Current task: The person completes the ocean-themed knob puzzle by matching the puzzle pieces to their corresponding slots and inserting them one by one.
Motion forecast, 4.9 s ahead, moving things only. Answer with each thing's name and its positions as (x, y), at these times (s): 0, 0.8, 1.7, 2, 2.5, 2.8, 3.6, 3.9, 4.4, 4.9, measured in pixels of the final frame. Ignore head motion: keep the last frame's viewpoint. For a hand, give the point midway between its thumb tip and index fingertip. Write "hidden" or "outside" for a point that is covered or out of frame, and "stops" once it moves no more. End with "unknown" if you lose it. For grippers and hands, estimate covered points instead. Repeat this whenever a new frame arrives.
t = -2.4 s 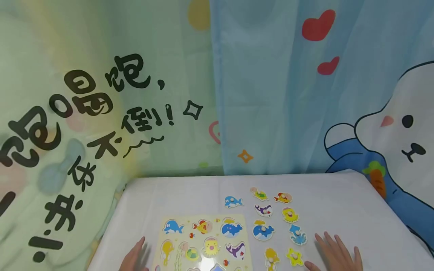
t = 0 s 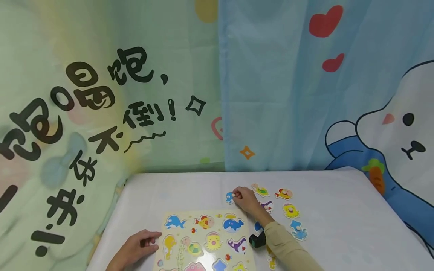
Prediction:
light blue fish puzzle piece: (233, 197) (232, 197) (232, 197) (230, 197) (206, 206) (183, 219) (173, 221) stops
right hand: (241, 194) (240, 193) (241, 193) (238, 194) (218, 203) (197, 215) (188, 219) stops

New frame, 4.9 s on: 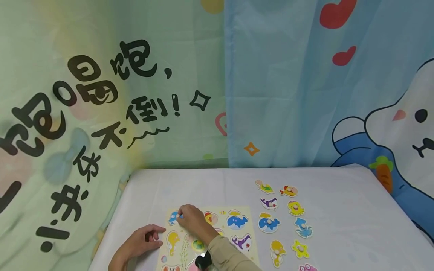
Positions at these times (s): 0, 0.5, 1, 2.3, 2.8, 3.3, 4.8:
right hand: (189, 214) (190, 214) (190, 214) (212, 264) unknown

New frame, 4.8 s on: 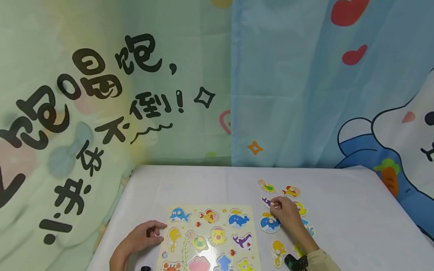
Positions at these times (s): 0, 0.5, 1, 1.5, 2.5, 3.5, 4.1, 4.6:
purple shark puzzle piece: (270, 202) (269, 203) (256, 212) (241, 241) stops
right hand: (278, 202) (278, 201) (265, 210) (251, 240) (251, 242) (253, 240) (257, 240) (257, 240)

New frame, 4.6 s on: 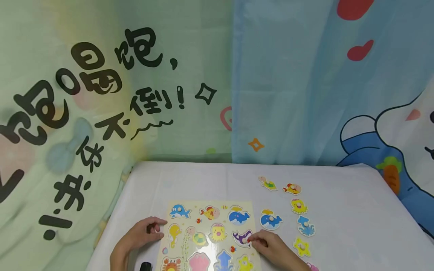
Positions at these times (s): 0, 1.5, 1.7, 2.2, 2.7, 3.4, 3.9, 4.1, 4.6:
green turtle puzzle piece: (268, 183) (267, 183) (266, 183) (266, 182) (251, 189) (202, 226) (194, 235) stops
right hand: (257, 237) (275, 184) (275, 181) (273, 181) (260, 185) (217, 223) (209, 233) stops

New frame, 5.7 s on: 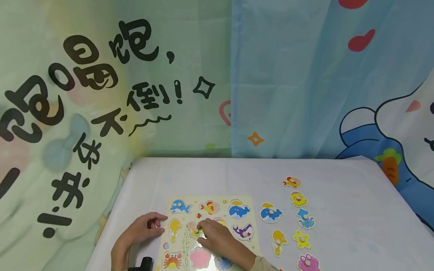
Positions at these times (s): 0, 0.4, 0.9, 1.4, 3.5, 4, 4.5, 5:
orange crab puzzle piece: hidden hidden hidden hidden hidden (282, 270) (271, 266) (208, 250)
right hand: (207, 230) (207, 231) (210, 234) (223, 241) unknown

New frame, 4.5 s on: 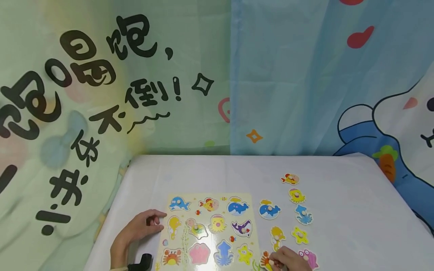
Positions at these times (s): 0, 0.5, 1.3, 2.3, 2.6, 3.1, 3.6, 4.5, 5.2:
orange crab puzzle piece: (269, 261) (207, 246) (170, 255) (169, 256) (168, 256) (169, 256) stops
right hand: (270, 258) (218, 245) (182, 251) (181, 252) (182, 252) (182, 254) (185, 253) (217, 244) (296, 176)

